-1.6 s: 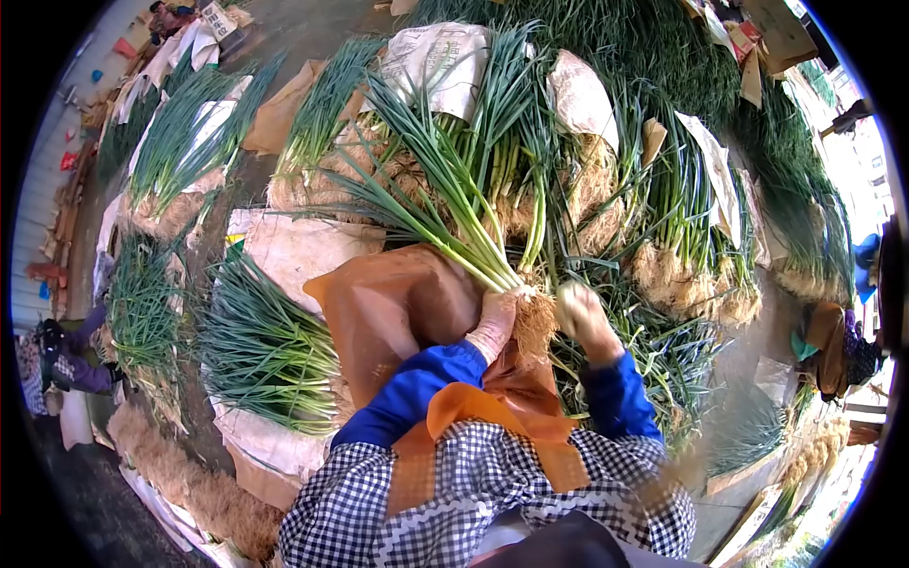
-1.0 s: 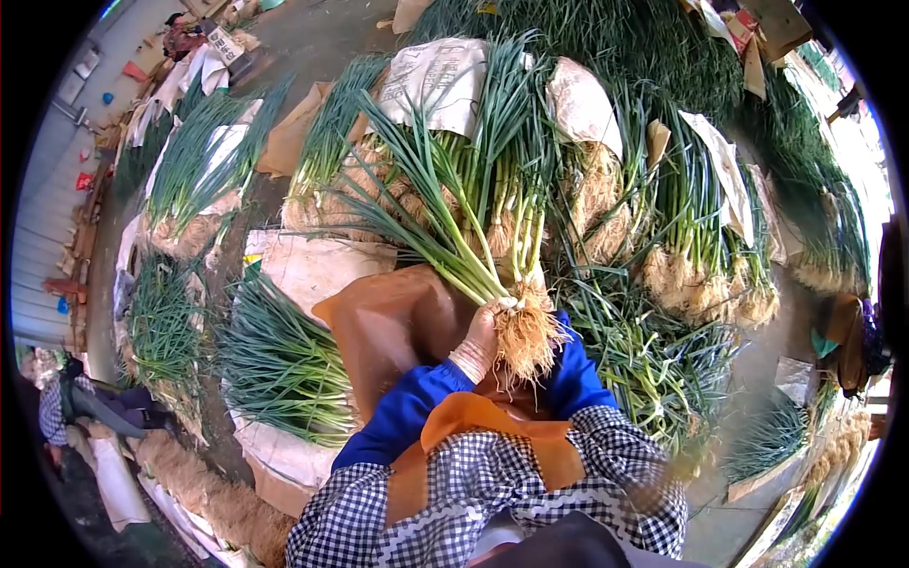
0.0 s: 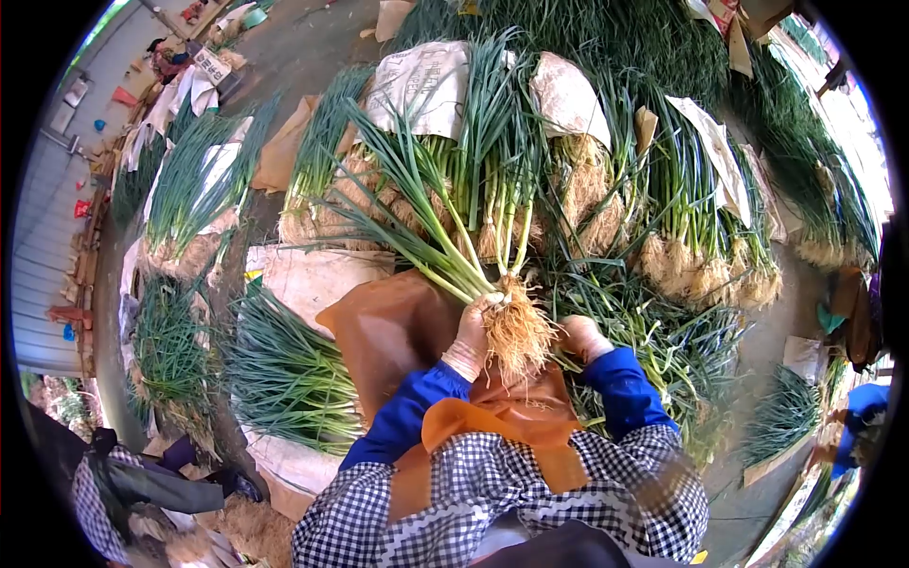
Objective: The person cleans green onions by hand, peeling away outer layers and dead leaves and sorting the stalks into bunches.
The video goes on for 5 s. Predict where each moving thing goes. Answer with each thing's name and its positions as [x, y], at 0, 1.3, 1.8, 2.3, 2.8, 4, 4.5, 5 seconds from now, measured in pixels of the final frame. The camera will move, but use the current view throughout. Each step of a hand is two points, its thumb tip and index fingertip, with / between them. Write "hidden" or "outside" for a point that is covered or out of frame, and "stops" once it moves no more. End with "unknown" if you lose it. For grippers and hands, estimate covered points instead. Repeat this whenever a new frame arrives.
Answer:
thick bunch of green onions: [449, 248] [449, 250] [441, 261] [412, 268] [400, 308] [208, 427] [168, 479] [177, 422]
left hand: [495, 295]/[504, 288] [496, 297]/[501, 290] [488, 309]/[498, 302] [443, 304]/[458, 288] [435, 349]/[446, 341] [259, 427]/[267, 420] [228, 530]/[232, 501] [134, 441]/[132, 432]
right hand: [541, 317]/[547, 315] [513, 273]/[506, 264] [509, 273]/[506, 278] [580, 274]/[573, 285] [468, 290]/[457, 273] [506, 290]/[508, 288] [243, 358]/[238, 335] [438, 245]/[439, 240]

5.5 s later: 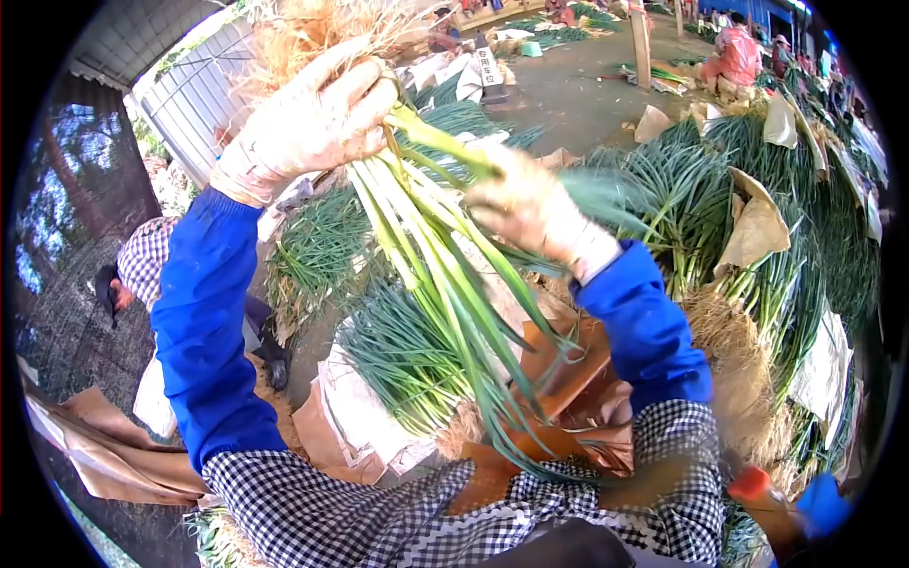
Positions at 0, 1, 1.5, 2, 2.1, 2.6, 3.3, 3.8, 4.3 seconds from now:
thick bunch of green onions: [433, 227] [339, 160] [396, 334] [434, 315] [434, 315] hidden hidden hidden hidden
white woven sack: [753, 227] [753, 227] [753, 227] [753, 227] [753, 227] [744, 221] [737, 212] [719, 222] [719, 222]
large bundle of unpeeled green onions: [753, 319] [753, 319] [753, 319] [753, 317] [748, 313] [784, 314] [805, 359] [818, 374] [818, 374]
left hand: [364, 144]/[369, 128] [227, 161]/[233, 150] [423, 392]/[419, 390] [440, 372]/[418, 370] [492, 325]/[475, 312] [727, 299]/[739, 258] [755, 297]/[757, 280] [730, 318]/[740, 309] [718, 440]/[723, 437]
right hand: [500, 223]/[494, 205] [659, 350]/[659, 348] [668, 402]/[662, 401] [722, 381]/[726, 371] [738, 341]/[752, 325] [819, 356]/[825, 347] [819, 408]/[818, 403] [798, 378]/[799, 388] [751, 423]/[748, 413]

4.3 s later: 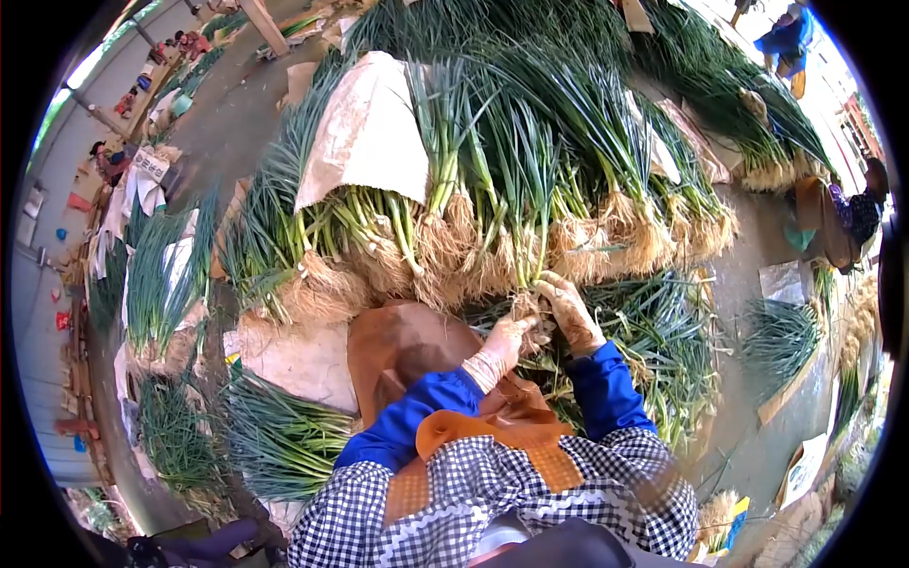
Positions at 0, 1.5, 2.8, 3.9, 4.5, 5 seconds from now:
small bunch of green onions: [525, 227] [529, 236] [502, 251] [516, 255] stops
left hand: [533, 316]/[537, 308] [518, 302]/[519, 307] [490, 325]/[514, 329] [496, 340]/[505, 323] [497, 339]/[500, 322] [501, 347]/[513, 326]
right hand: [545, 286]/[535, 277] [550, 277]/[558, 293] [551, 325]/[550, 309] [583, 386]/[589, 389] [498, 376]/[509, 379] [519, 342]/[516, 333]

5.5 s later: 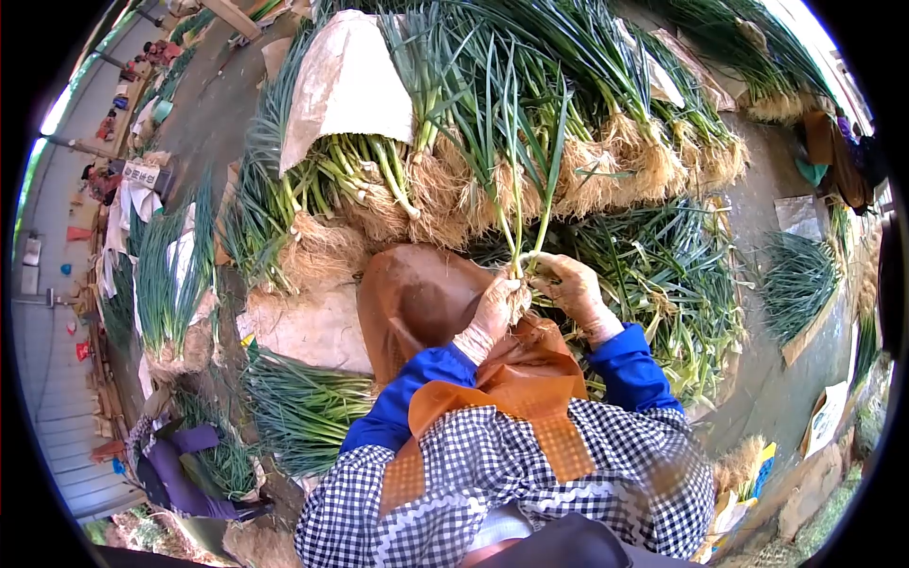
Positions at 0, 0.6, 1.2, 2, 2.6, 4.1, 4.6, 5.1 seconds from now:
small bunch of green onions: [523, 189] [515, 170] [503, 170] [496, 173] [491, 176] [430, 192] [433, 188] [426, 187]
left hand: [515, 283]/[526, 261] [540, 237]/[547, 241] [532, 231]/[540, 232] [527, 234]/[541, 228] [533, 245]/[540, 244] [493, 222]/[491, 232] [495, 224]/[494, 233] [490, 218]/[488, 228]
right hand: [538, 280]/[537, 264] [560, 308]/[560, 310] [540, 318]/[537, 313] [533, 267]/[532, 261] [526, 277]/[525, 269] [535, 289]/[530, 276] [520, 280]/[510, 266] [514, 280]/[506, 267]

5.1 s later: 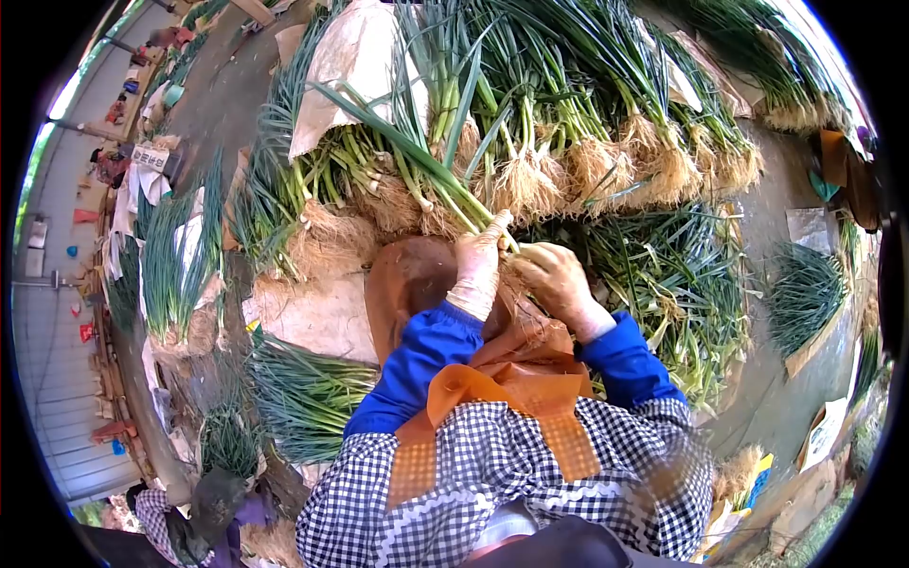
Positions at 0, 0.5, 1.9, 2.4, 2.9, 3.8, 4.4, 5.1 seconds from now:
left hand: [505, 215]/[502, 225] [500, 215]/[501, 224] [507, 237]/[513, 232] [481, 229]/[488, 223] [492, 234]/[501, 231] [487, 232]/[491, 231] [477, 227]/[478, 230] [472, 207]/[476, 214]
right hand: [526, 279]/[519, 266] [531, 271]/[525, 257] [523, 273]/[514, 272] [571, 259]/[564, 251] [527, 280]/[523, 282] [508, 286]/[510, 280] [499, 292]/[502, 281] [507, 276]/[500, 266]

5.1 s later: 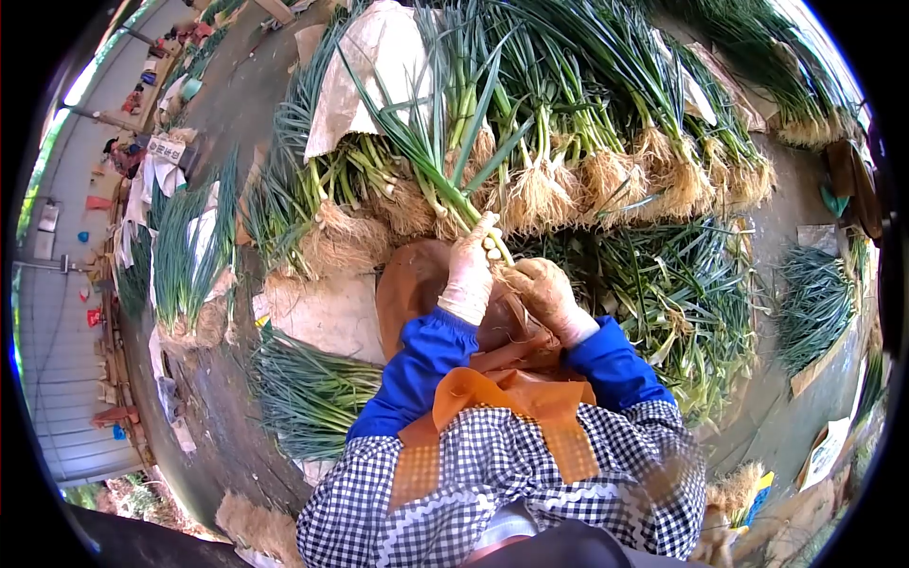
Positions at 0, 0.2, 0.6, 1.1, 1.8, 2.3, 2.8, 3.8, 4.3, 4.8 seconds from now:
small bunch of green onions: [445, 185] [422, 174] [401, 144] [408, 186] [472, 210] [467, 185] [453, 192] [478, 214] [469, 212] [462, 214]
left hand: [486, 216]/[490, 222] [454, 196]/[464, 199] [422, 182]/[437, 182] [495, 230]/[498, 235] [545, 257]/[552, 253] [541, 233]/[537, 226] [505, 241]/[517, 232] [518, 272]/[534, 266] [503, 261]/[513, 253] [516, 268]/[518, 257]
right hand: [519, 285]/[512, 275] [549, 299]/[547, 292] [552, 198]/[551, 198] [553, 212]/[553, 211] [549, 244]/[554, 247] [541, 230]/[537, 228] [606, 151]/[605, 135] [559, 198]/[533, 194] [594, 317]/[603, 311] [537, 292]/[542, 294]

